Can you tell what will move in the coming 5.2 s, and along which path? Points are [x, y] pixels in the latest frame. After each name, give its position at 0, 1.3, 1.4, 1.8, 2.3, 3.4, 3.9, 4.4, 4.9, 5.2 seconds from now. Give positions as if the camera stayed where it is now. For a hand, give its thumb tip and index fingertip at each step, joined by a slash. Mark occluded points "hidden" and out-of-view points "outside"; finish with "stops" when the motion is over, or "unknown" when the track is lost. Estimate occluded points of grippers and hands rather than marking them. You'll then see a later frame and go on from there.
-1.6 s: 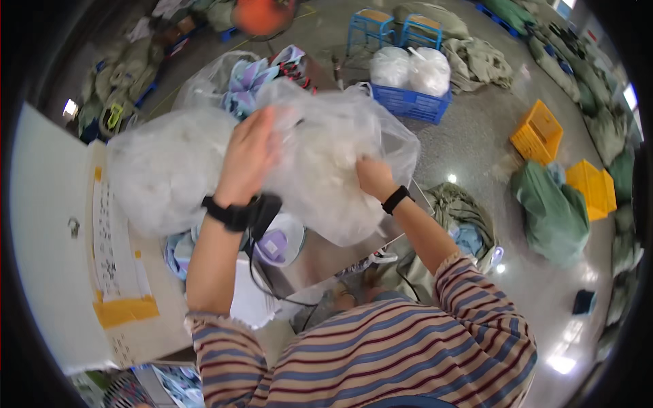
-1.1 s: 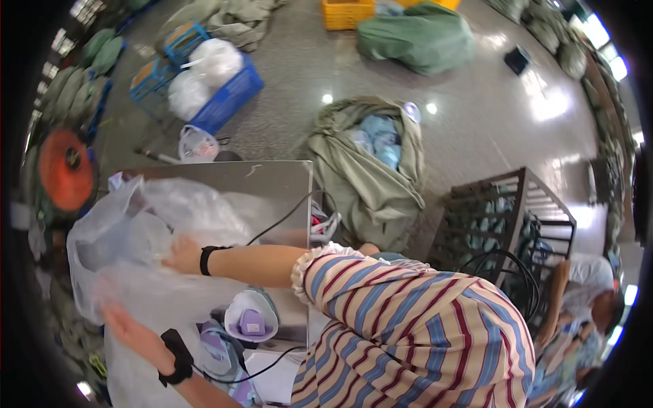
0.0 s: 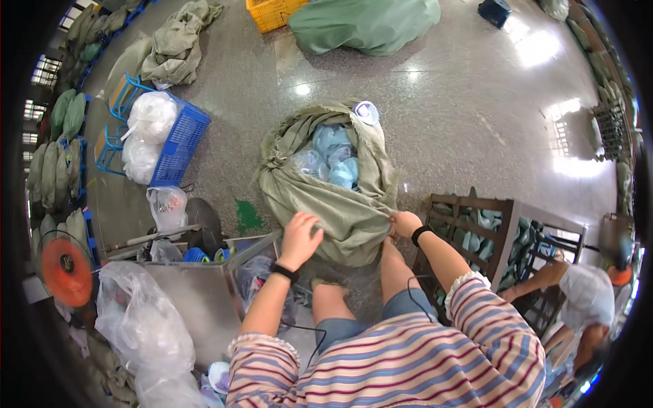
olive woven sack: [329, 184] [322, 170] [318, 171] [324, 174] [348, 166] [342, 154] [344, 160] stops
knotted clear bag of shoe uppers: [309, 165] [309, 165] [309, 165] [304, 173] [297, 168] [302, 204] [305, 204] [298, 207] [243, 284] outside
clear bag of blue and purple shoe uppers: [332, 141] [332, 141] [332, 141] [332, 141] [332, 141] [332, 141] [330, 145] [328, 138] [248, 188] [134, 242]
blue and purple shoe upper: [366, 112] [366, 112] [366, 112] [366, 112] [385, 84] [351, 108] [371, 140] [359, 150] [351, 70] hidden
left hand: [320, 231]/[318, 220] [303, 191]/[286, 176] [285, 193]/[264, 187] [295, 195]/[283, 187] [285, 234]/[282, 231] [305, 267]/[296, 264] [313, 265]/[304, 262] [306, 264]/[297, 260] [278, 284]/[265, 273] outside
right hand: [395, 222]/[392, 218] [375, 126]/[370, 119] [377, 126]/[371, 121] [379, 129]/[378, 125] [404, 91]/[403, 89] [335, 98]/[339, 96] [346, 138]/[345, 131] [359, 123]/[362, 123] outside unknown

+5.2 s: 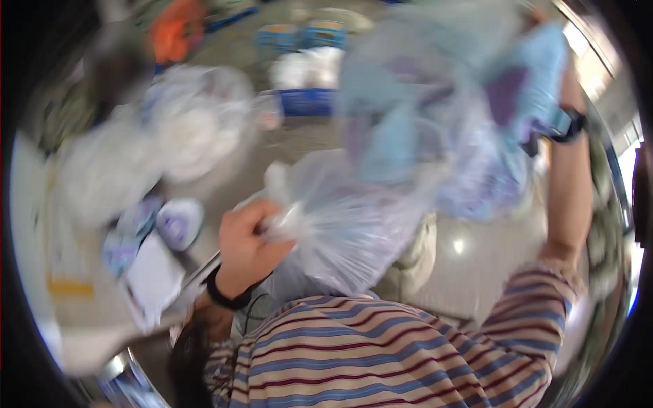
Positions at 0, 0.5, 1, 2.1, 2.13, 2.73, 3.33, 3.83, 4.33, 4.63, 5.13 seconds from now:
knotted clear bag of shoe uppers: [342, 224] hidden outside outside outside outside outside outside outside outside outside
clear bag of blue and purple shoe uppers: [428, 112] [284, 141] [199, 149] [153, 397] [156, 395] [141, 397] outside [147, 395] outside stops
blue and purple shoe upper: [525, 82] [515, 83] [265, 45] [160, 368] [162, 365] [163, 362] outside hidden hidden hidden hidden
right hand: [556, 42]/[532, 26] outside [220, 28]/[212, 29] [156, 400]/[155, 393] [158, 396]/[157, 389] [167, 389]/[165, 393] outside outside outside outside unknown

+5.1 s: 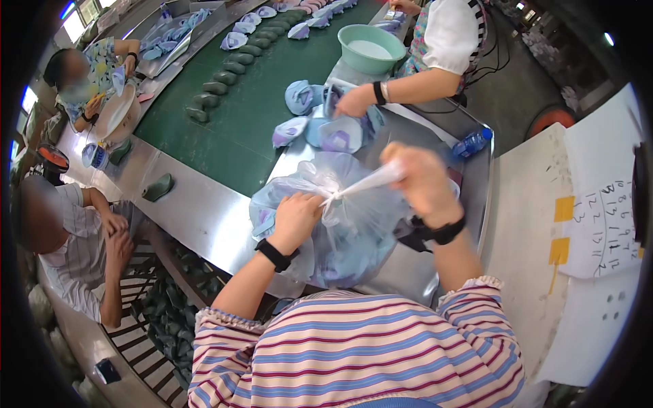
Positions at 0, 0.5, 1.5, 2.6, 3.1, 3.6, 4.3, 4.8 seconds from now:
knotted clear bag of shoe uppers: [329, 222] [328, 229] [312, 234] [317, 223] stops
stack of blue and purple shoe uppers: hidden hidden hidden [335, 181] [344, 200] [291, 175] [294, 150] [317, 131]
stack of blue and purple shoe uppers: hidden hidden hidden hidden hidden hidden [367, 159] [363, 182]
left hand: [323, 206]/[315, 205] [335, 207]/[334, 186] [304, 248]/[306, 239] [242, 223]/[244, 224] [313, 199]/[344, 180] [298, 162]/[305, 150] [309, 181]/[308, 165] [351, 154]/[358, 122]
right hand: [405, 158]/[398, 173] [349, 185]/[348, 178] [344, 221]/[341, 213] [363, 179]/[358, 161] [401, 241]/[378, 244] [386, 181]/[380, 153] [371, 158]/[347, 151] [384, 144]/[374, 138]

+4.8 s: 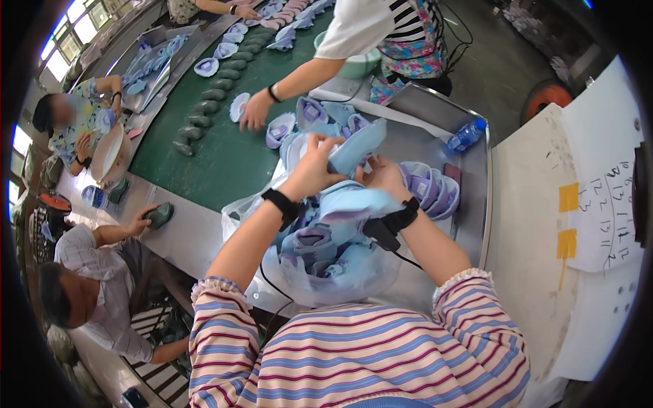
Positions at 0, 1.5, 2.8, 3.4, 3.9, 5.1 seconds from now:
stack of blue and purple shoe uppers: hidden [367, 185] [374, 133] stops
stack of blue and purple shoe uppers: hidden hidden [341, 238] [365, 219] [283, 226] [144, 143]
left hand: [340, 175]/[342, 142] [353, 203]/[358, 172] [286, 286]/[295, 264] [261, 245]/[256, 242] [251, 242]/[254, 221] [143, 145]/[133, 142]
right hand: [373, 158]/[362, 153] [383, 210]/[380, 166] [358, 248]/[348, 218] [393, 210]/[376, 208] [309, 209]/[304, 222] [458, 191]/[447, 166]

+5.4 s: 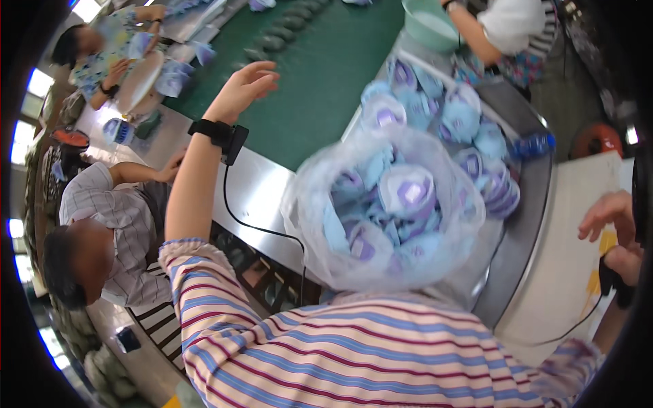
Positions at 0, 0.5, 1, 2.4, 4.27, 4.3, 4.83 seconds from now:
stack of blue and purple shoe uppers: hidden hidden [315, 173] [325, 157] [444, 90] [445, 90] [340, 80]
stack of blue and purple shoe uppers: hidden hidden [380, 178] [410, 178] [498, 127] [504, 130] hidden
left hand: [272, 82]/[275, 68] [331, 244]/[348, 233] [295, 179]/[286, 155] [302, 160]/[311, 148] [446, 117]/[433, 105] [456, 117]/[444, 103] [318, 72]/[320, 81]
right hand: [599, 256]/[595, 223] [359, 207]/[340, 172] [404, 191]/[398, 185] [436, 166]/[438, 168] [503, 145]/[511, 126] [507, 149]/[518, 129] [438, 163]/[444, 132]

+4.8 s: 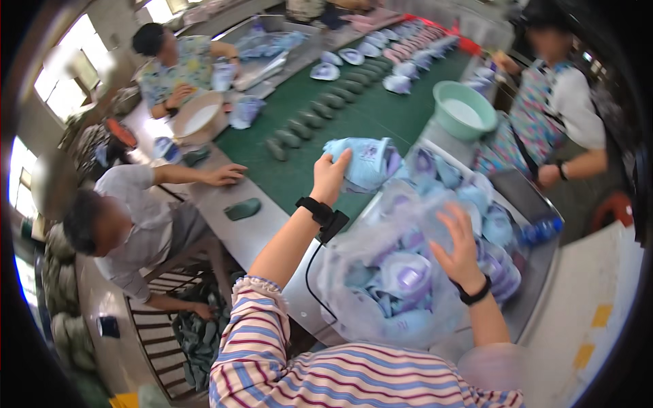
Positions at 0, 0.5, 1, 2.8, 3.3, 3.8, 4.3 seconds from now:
stack of blue and purple shoe uppers: [362, 163] [257, 109] [279, 125] hidden hidden hidden hidden
stack of blue and purple shoe uppers: hidden hidden [405, 270] [432, 264] [451, 303] [412, 254] [408, 244]
left hand: [347, 152]/[348, 159] [272, 113]/[262, 100] [382, 281]/[387, 247] [414, 243]/[416, 244] [435, 300]/[445, 271] [395, 261]/[396, 245] [380, 237]/[390, 235]
right hand: [434, 245]/[442, 217] [415, 291]/[411, 276] [449, 271]/[451, 256] [458, 235]/[443, 247] [457, 300]/[456, 283] [425, 286]/[431, 232] [432, 264]/[429, 231]

